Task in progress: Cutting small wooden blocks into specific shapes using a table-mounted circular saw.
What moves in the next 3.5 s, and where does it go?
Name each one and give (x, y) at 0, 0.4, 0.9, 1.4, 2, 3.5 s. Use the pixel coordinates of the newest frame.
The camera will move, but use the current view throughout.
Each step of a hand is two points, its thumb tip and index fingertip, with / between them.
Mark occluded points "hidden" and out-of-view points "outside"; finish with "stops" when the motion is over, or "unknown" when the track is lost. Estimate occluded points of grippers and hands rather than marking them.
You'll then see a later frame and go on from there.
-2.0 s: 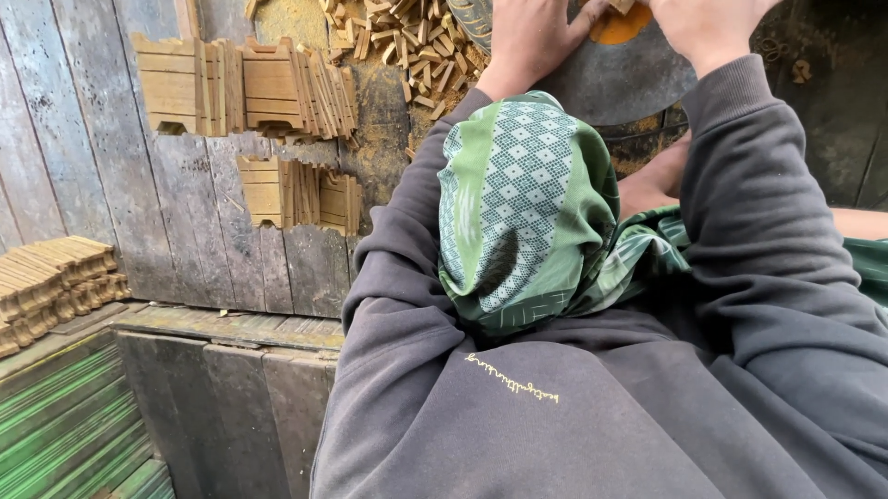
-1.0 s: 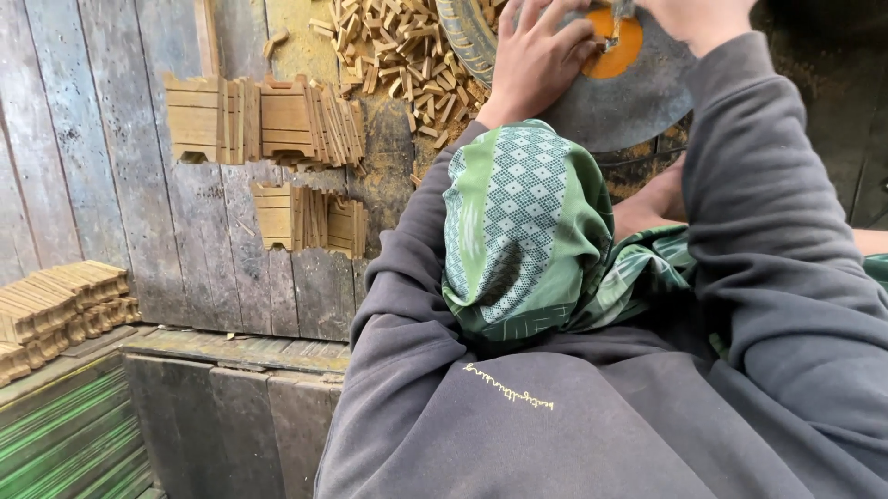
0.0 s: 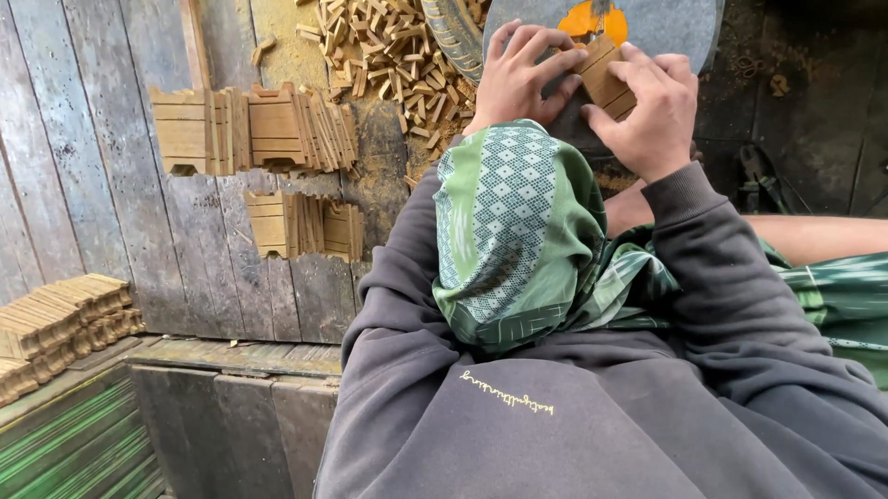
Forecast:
small grooved wooden block: (606, 75) (597, 74) (594, 74) (590, 71) (591, 70) (611, 47)
left hand: (577, 73)/(583, 53) (572, 74)/(577, 56) (572, 75)/(576, 54) (573, 66)/(573, 51) (573, 65)/(573, 48) (587, 66)/(580, 24)
right hand: (588, 108)/(610, 68) (581, 106)/(603, 73) (578, 99)/(601, 73) (576, 95)/(598, 75) (577, 91)/(597, 72) (598, 67)/(611, 50)

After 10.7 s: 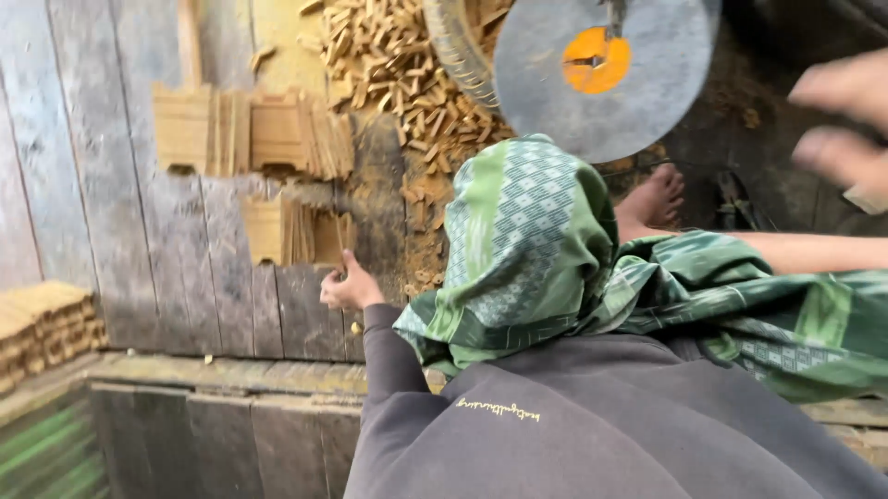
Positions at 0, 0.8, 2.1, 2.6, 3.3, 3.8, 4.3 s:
small grooved wooden block: hidden hidden hidden hidden (657, 93) (610, 101) (607, 96)
left hand: (343, 252)/(340, 271) (359, 278)/(343, 295) (468, 240)/(480, 259) (571, 241)/(603, 238) (533, 73)/(534, 52) (588, 111)/(589, 71) (581, 98)/(587, 70)
right hand: (804, 142)/(798, 83) (812, 292)/(883, 290) unknown

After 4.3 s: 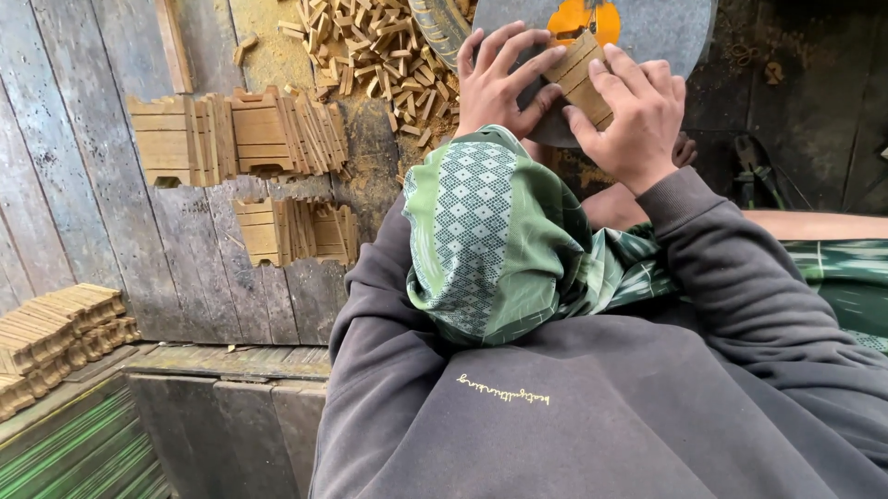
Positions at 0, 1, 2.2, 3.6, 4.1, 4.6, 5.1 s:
small grooved wooden block: (586, 78) (579, 72) (588, 66) (607, 38) (605, 36) stops
left hand: (558, 82)/(562, 51) (553, 79)/(559, 44) (555, 73)/(563, 47) (584, 76)/(574, 18) (583, 73)/(573, 16) (583, 66)/(576, 5) (583, 65)/(573, 5)
right hand: (568, 108)/(594, 67) (562, 103)/(586, 69) (579, 96)/(594, 63) (592, 70)/(605, 31) (596, 64)/(606, 28) stops

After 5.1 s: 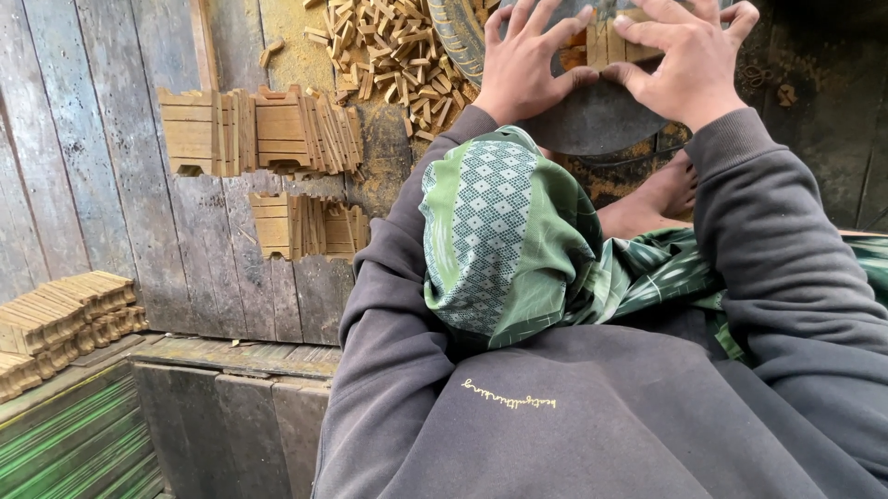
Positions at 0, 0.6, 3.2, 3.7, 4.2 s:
small grooved wooden block: (620, 40) (620, 37) (588, 18) (680, 9) (610, 92)
left hand: (597, 73)/(589, 15) (596, 68)/(589, 13) (578, 36)/(550, 27) (527, 28)/(520, 16) (586, 95)/(588, 58)

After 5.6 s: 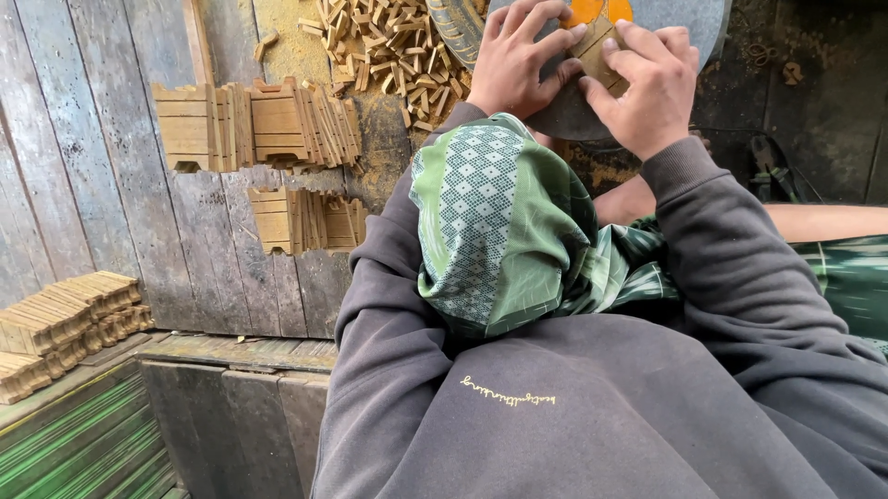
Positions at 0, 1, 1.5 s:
small grooved wooden block: (604, 58) (609, 44) (620, 30)
left hand: (581, 59)/(582, 33) (584, 51)/(582, 38) (592, 54)/(590, 9)
right hand: (583, 81)/(607, 50) (598, 69)/(611, 44) (604, 52)/(616, 29)

